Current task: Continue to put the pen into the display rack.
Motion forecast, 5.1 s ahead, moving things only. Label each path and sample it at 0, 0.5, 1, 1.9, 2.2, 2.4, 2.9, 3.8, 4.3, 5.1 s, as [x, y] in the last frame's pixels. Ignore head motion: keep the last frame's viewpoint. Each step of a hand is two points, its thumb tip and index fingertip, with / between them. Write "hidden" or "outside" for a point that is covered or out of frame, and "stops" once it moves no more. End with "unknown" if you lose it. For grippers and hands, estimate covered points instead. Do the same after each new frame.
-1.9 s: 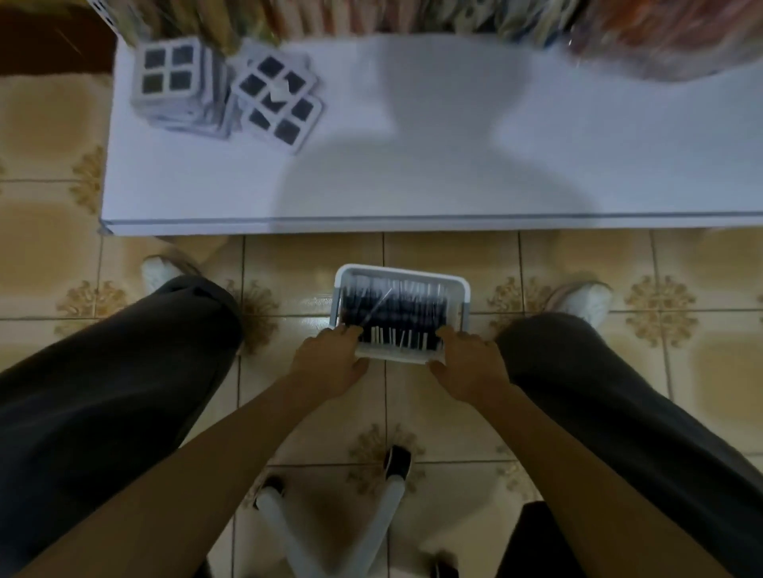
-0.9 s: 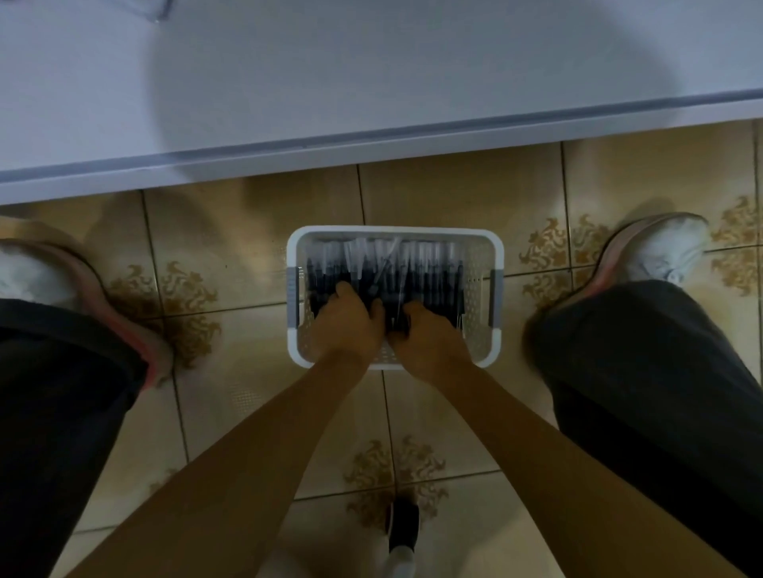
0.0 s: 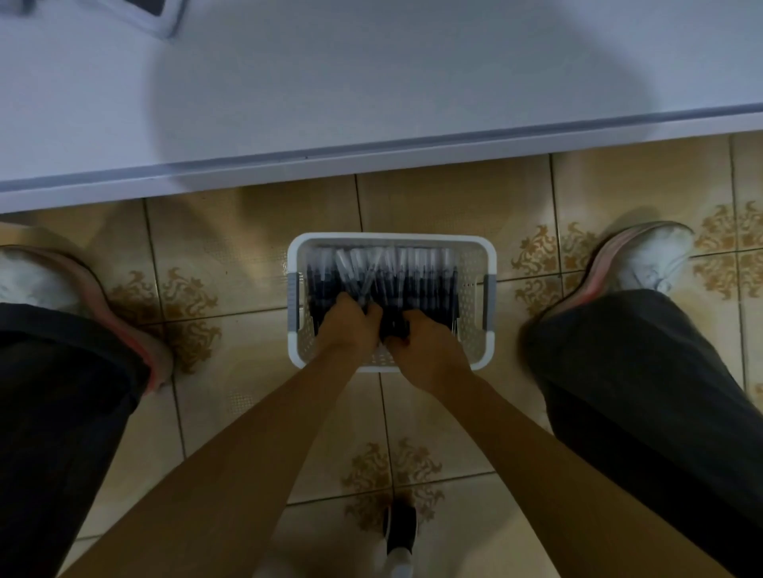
right hand: [387, 331]/[395, 325] [397, 313]/[408, 307] unknown

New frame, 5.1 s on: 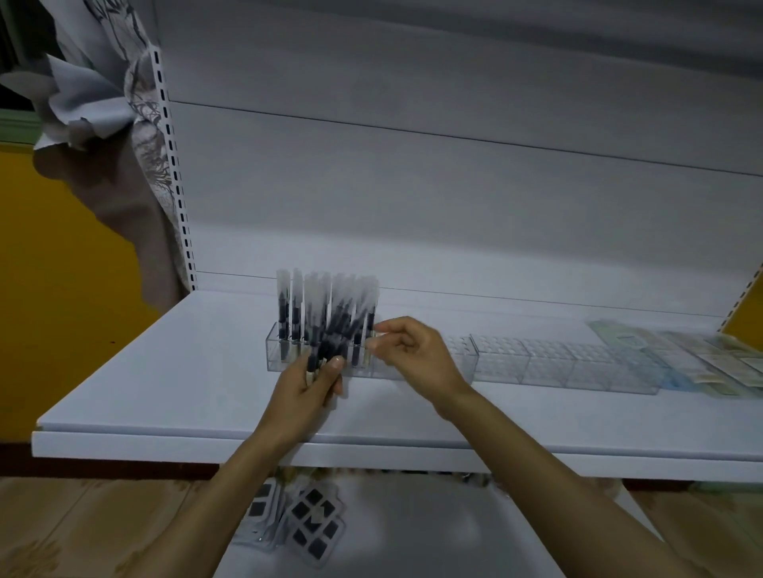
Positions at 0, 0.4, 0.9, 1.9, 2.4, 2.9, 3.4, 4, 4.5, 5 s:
bunch of black pens: [334, 328] [372, 338] [357, 328] [350, 319] [353, 322] [344, 318] [347, 320] stops
black pen with clear cap: hidden [414, 317] [404, 294] [385, 312] [385, 311] [385, 311] [385, 311] hidden hidden hidden
black pen with clear cap: hidden hidden hidden hidden [374, 323] [428, 295] [403, 294] [390, 311] [386, 317] [385, 317]
left hand: [339, 355]/[339, 380] [376, 362]/[378, 376] [359, 349]/[363, 349] [351, 339]/[359, 354] [351, 341]/[357, 375] stops
right hand: [369, 344]/[373, 334] [406, 323]/[400, 320] [404, 293]/[398, 281] [377, 324]/[379, 321] [369, 335]/[373, 339] [424, 295]/[432, 289] [408, 292]/[409, 287] [392, 308]/[399, 304] [388, 316]/[397, 315] [387, 315]/[396, 312]

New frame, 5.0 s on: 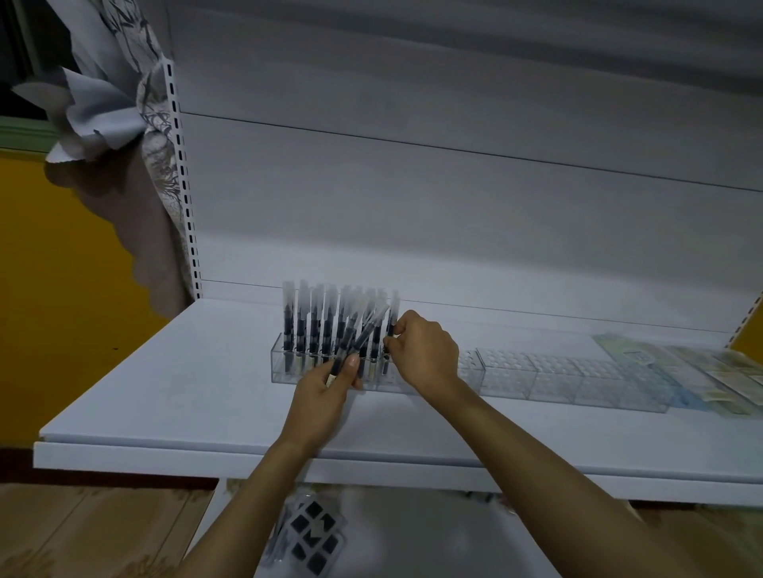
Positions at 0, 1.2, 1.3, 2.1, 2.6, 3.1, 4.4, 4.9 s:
bunch of black pens: [355, 335] [363, 336] [364, 336] [356, 338] [354, 336] [356, 337] [355, 341] [360, 352]
black pen with clear cap: hidden [404, 357] [405, 358] [415, 359] [425, 316] [389, 333] stops
black pen with clear cap: hidden hidden hidden hidden hidden hidden [378, 349] [437, 311]
left hand: [355, 354]/[361, 384] [367, 362]/[375, 395] [368, 363]/[373, 394] [355, 357]/[365, 383] [350, 355]/[365, 379] [352, 355]/[366, 379] [356, 356]/[368, 396] [368, 360]/[372, 390]
right hand: [392, 328]/[401, 325] [395, 361]/[396, 364] [397, 359]/[398, 362] [419, 354]/[414, 348] [431, 314]/[435, 303] [390, 337]/[395, 325] [364, 364]/[364, 367] [440, 306]/[436, 297]

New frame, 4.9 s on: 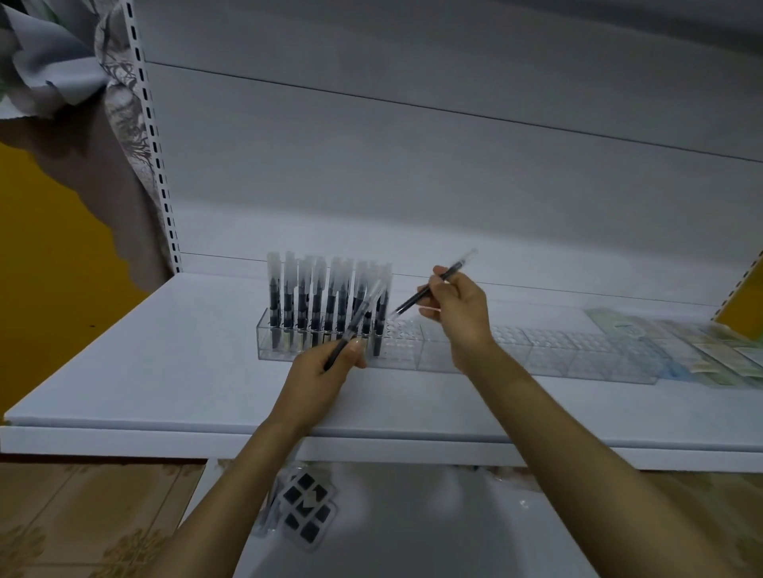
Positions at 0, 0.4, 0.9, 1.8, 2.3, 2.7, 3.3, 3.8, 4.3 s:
black pen with clear cap: [432, 285] [422, 282] [390, 302] [393, 306] [394, 301] hidden hidden hidden hidden
black pen with clear cap: hidden hidden hidden hidden hidden [393, 327] [406, 300] [394, 311] [395, 308]
left hand: [360, 336]/[364, 366] [359, 333]/[363, 364] [355, 334]/[361, 363] [350, 338]/[358, 368] [353, 335]/[360, 372] [361, 343]/[364, 370] [303, 361]/[249, 314] [304, 363]/[252, 318] [301, 362]/[245, 316]
right hand: [435, 280]/[431, 270] [421, 282]/[416, 272] [389, 306]/[383, 296] [387, 313]/[397, 307] [407, 296]/[417, 281] [383, 324]/[374, 325] [399, 294]/[401, 303] [393, 307]/[409, 318] [388, 326]/[410, 322]

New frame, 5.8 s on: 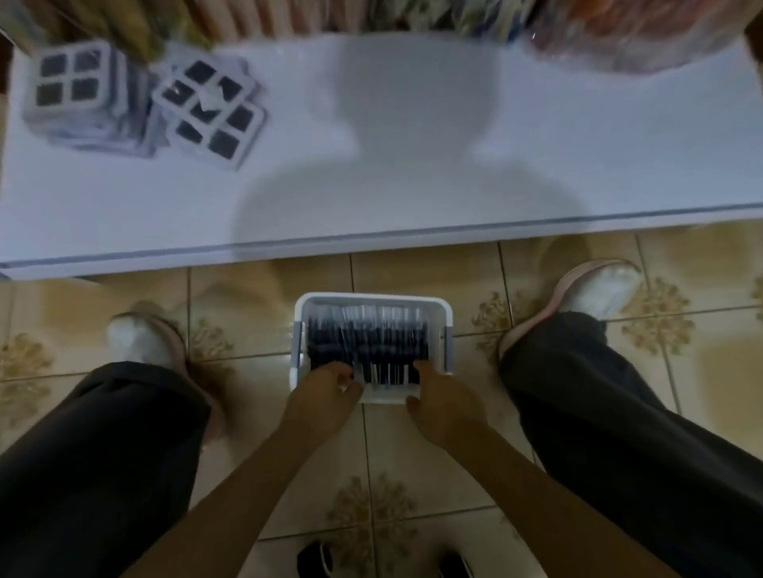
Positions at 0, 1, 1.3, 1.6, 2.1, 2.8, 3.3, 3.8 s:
bunch of black pens: hidden [364, 339] [368, 341] [363, 341] [337, 312] hidden hidden hidden
left hand: [357, 378]/[353, 391] [388, 362]/[367, 368] [395, 362]/[366, 367] [379, 358]/[364, 365] [366, 334]/[386, 341] unknown
right hand: [407, 388]/[415, 353] [391, 374]/[384, 359] [391, 376]/[386, 353] [388, 377]/[376, 358] [403, 295]/[374, 324] unknown

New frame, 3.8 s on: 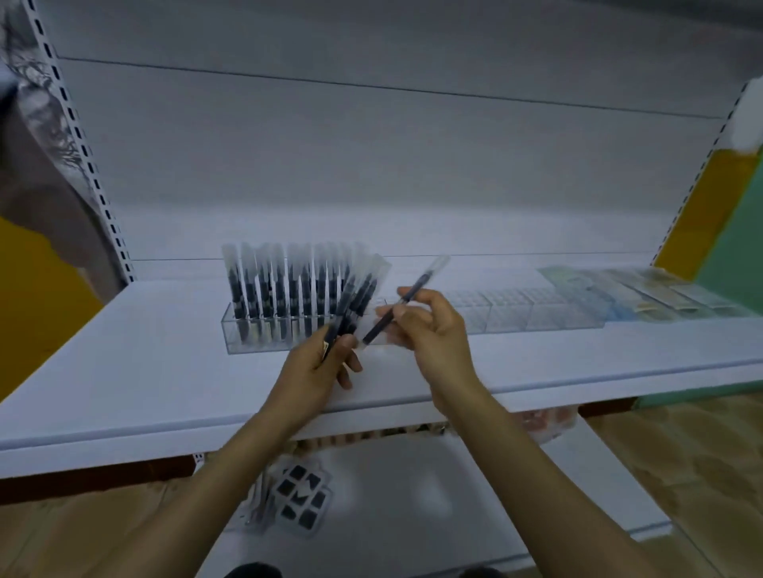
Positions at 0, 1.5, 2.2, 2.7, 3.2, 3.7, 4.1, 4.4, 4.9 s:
bunch of black pens: [353, 305] [317, 293] [322, 294] [323, 300] [324, 296] [326, 297] [326, 298] [322, 296] [331, 303]
black pen with clear cap: [405, 300] [369, 280] [363, 276] [363, 276] [363, 276] hidden hidden hidden hidden
black pen with clear cap: hidden hidden [343, 296] [358, 318] [388, 259] [372, 284] [372, 285] [366, 285] hidden
left hand: [350, 332]/[358, 348] [316, 318]/[327, 337] [323, 322]/[341, 336] [325, 324]/[331, 363] [322, 324]/[340, 339] [322, 324]/[340, 337] [323, 325]/[340, 338] [315, 318]/[338, 338] [328, 326]/[343, 335]
right hand: [398, 306]/[396, 294] [360, 295]/[375, 289] [342, 319]/[339, 311] [348, 318]/[349, 335] [382, 264]/[382, 269] [368, 291]/[381, 300] [368, 293]/[377, 292] [375, 271]/[384, 271] [342, 322]/[335, 323]

